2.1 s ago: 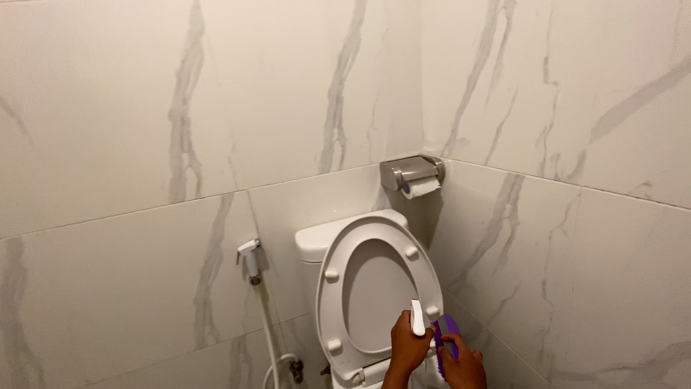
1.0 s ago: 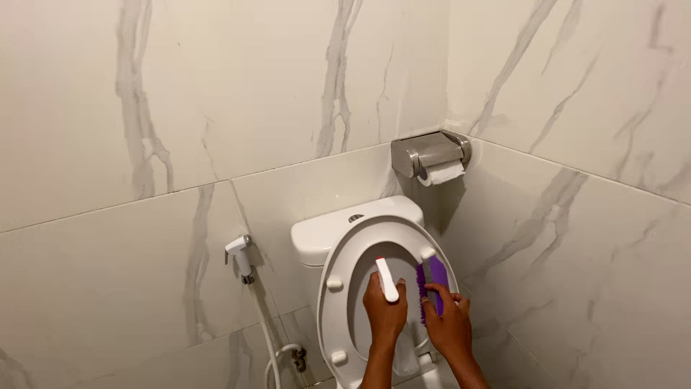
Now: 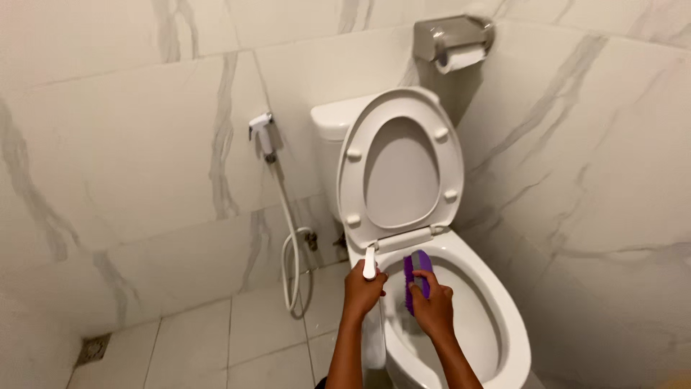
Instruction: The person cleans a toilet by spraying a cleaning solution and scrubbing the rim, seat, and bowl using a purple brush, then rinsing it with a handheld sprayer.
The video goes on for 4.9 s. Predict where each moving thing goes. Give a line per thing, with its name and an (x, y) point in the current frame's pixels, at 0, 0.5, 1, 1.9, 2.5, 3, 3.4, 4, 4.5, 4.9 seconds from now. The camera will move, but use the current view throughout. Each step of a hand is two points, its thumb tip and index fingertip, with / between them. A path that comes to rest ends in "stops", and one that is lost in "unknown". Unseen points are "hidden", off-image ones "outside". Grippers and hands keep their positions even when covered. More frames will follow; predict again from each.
spray bottle with white trigger: (371, 311) (293, 351) (282, 363) (285, 356) (285, 356) hidden hidden hidden hidden hidden
purple scrub brush: (418, 279) (314, 315) (316, 335) (446, 237) (449, 223) (451, 222) (438, 229) (442, 223) (447, 222) (438, 232)
left hand: (383, 276)/(379, 274) (299, 320)/(288, 328) (288, 347)/(281, 355) (367, 234)/(341, 226) (357, 233)/(333, 226) (361, 229)/(341, 223) (376, 221)/(343, 215) (383, 215)/(346, 215) stops
right hand: (415, 286)/(413, 275) (317, 324)/(314, 317) (313, 350)/(311, 345) (440, 246)/(458, 226) (440, 234)/(462, 223) (439, 235)/(461, 217) (435, 237)/(457, 217) (438, 232)/(463, 213) (441, 232)/(464, 213) (433, 242)/(455, 219)

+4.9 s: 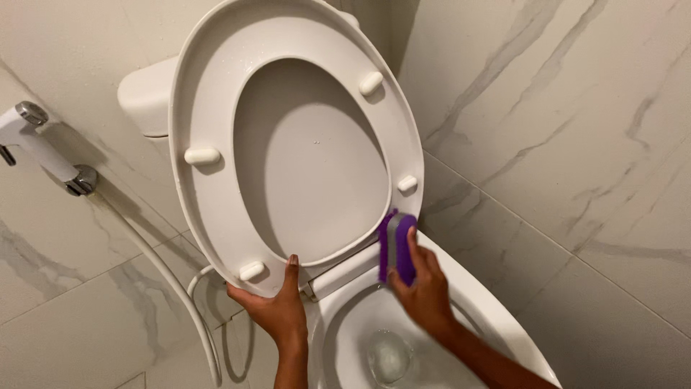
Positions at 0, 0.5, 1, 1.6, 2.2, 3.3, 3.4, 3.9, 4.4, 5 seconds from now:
purple scrub brush: (396, 249) (400, 241) (408, 179) (411, 144) (395, 124) (407, 158) (403, 143) (398, 140) (342, 79) (303, 31)
left hand: (290, 257)/(237, 272) (293, 256)/(240, 270) (283, 251)/(204, 252) (282, 252)/(209, 254) (282, 252)/(208, 257) (282, 250)/(207, 256) (281, 251)/(207, 258) (281, 247)/(208, 253) (262, 225)/(189, 210) (261, 226)/(192, 212)
right hand: (391, 265)/(417, 223) (399, 259)/(428, 219) (408, 196)/(423, 152) (404, 168)/(413, 127) (397, 157)/(410, 108) (410, 175)/(421, 124) (409, 171)/(412, 124) (401, 160)/(413, 108) (349, 104)/(364, 42) (295, 83)/(297, 6)

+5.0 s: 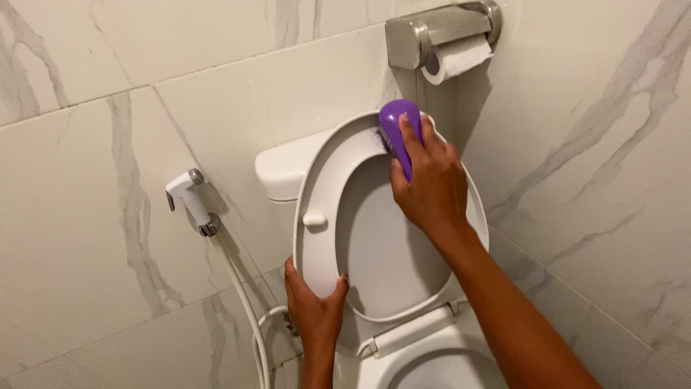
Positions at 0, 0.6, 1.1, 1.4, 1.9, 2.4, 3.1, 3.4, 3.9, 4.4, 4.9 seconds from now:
purple scrub brush: (401, 135) (361, 161) (365, 153) (399, 140) (386, 150) (366, 166) (346, 179) (341, 179) (330, 201) (319, 257) (315, 295)
left hand: (341, 278)/(288, 259) (341, 279)/(288, 257) (344, 277)/(287, 252) (344, 276)/(288, 253) (343, 276)/(286, 251) (343, 277)/(288, 254) (313, 276)/(286, 250) (288, 276)/(291, 249) (288, 276)/(289, 257) (292, 281)/(293, 253) (286, 285)/(296, 260)
right hand: (389, 169)/(399, 120) (370, 180)/(372, 130) (369, 182)/(374, 127) (389, 166)/(410, 115) (387, 173)/(405, 119) (364, 203)/(359, 153) (360, 201)/(347, 148) (350, 203)/(338, 153) (345, 223)/(331, 172) (331, 286)/(312, 255) (323, 317)/(303, 281)

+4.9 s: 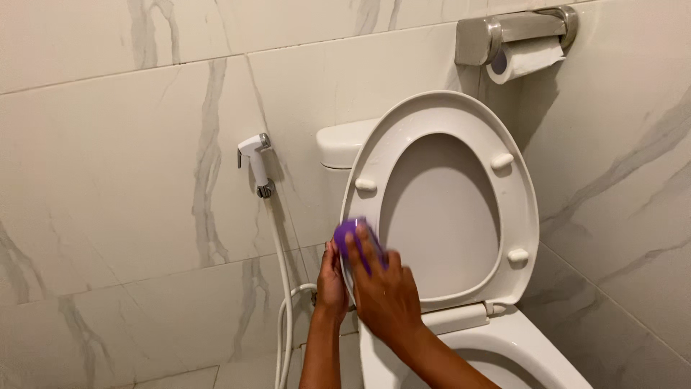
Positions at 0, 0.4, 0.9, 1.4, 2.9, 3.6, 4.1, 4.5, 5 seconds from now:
purple scrub brush: (357, 244) (356, 252) (360, 231) (356, 262) (361, 273) (363, 220) (361, 225) (362, 218) (360, 262)
right hand: (361, 268)/(350, 227) (357, 277)/(347, 240) (361, 258)/(361, 217) (363, 288)/(349, 246) (368, 292)/(355, 252) (367, 253)/(353, 215) (369, 251)/(356, 214) (368, 248)/(352, 212) (369, 290)/(357, 252)

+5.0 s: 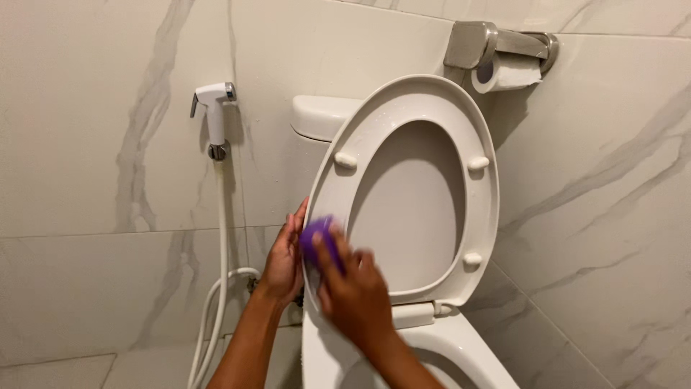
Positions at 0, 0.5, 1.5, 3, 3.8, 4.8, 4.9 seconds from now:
purple scrub brush: (322, 245) (324, 273) (336, 314) (368, 332) (394, 321) (437, 305) (420, 315)
left hand: (290, 216)/(312, 198) (290, 214)/(311, 197) (302, 217)/(304, 200) (308, 221)/(301, 209) (351, 241)/(303, 206) stops
right hand: (325, 278)/(323, 233) (329, 302)/(315, 261) (354, 335)/(325, 311) (353, 360)/(367, 307) (389, 310)/(429, 304) (443, 292)/(482, 290) (431, 297)/(474, 293)

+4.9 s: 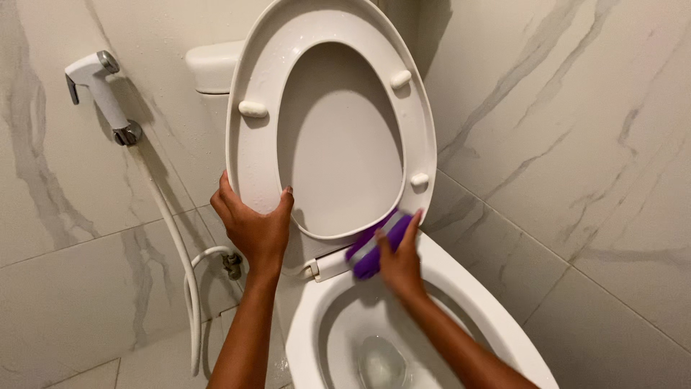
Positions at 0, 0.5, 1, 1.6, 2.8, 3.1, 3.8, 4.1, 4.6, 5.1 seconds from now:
purple scrub brush: (381, 244) (407, 225) (397, 247) (411, 221) (419, 145) (415, 125) (410, 118) (406, 106) (418, 132) (415, 111)
left hand: (290, 196)/(226, 174) (293, 196)/(228, 175) (301, 203)/(229, 187) (293, 201)/(228, 191) (287, 204)/(224, 197) (289, 203)/(222, 194) (289, 204)/(224, 199) (286, 202)/(223, 196) (287, 203)/(226, 194) (289, 201)/(224, 190)
right hand: (386, 225)/(428, 209) (403, 219)/(436, 192) (397, 232)/(424, 204) (413, 218)/(436, 185) (420, 157)/(431, 124) (415, 137)/(427, 99) (410, 131)/(424, 93) (407, 123)/(420, 86) (417, 145)/(432, 108) (409, 127)/(422, 91)

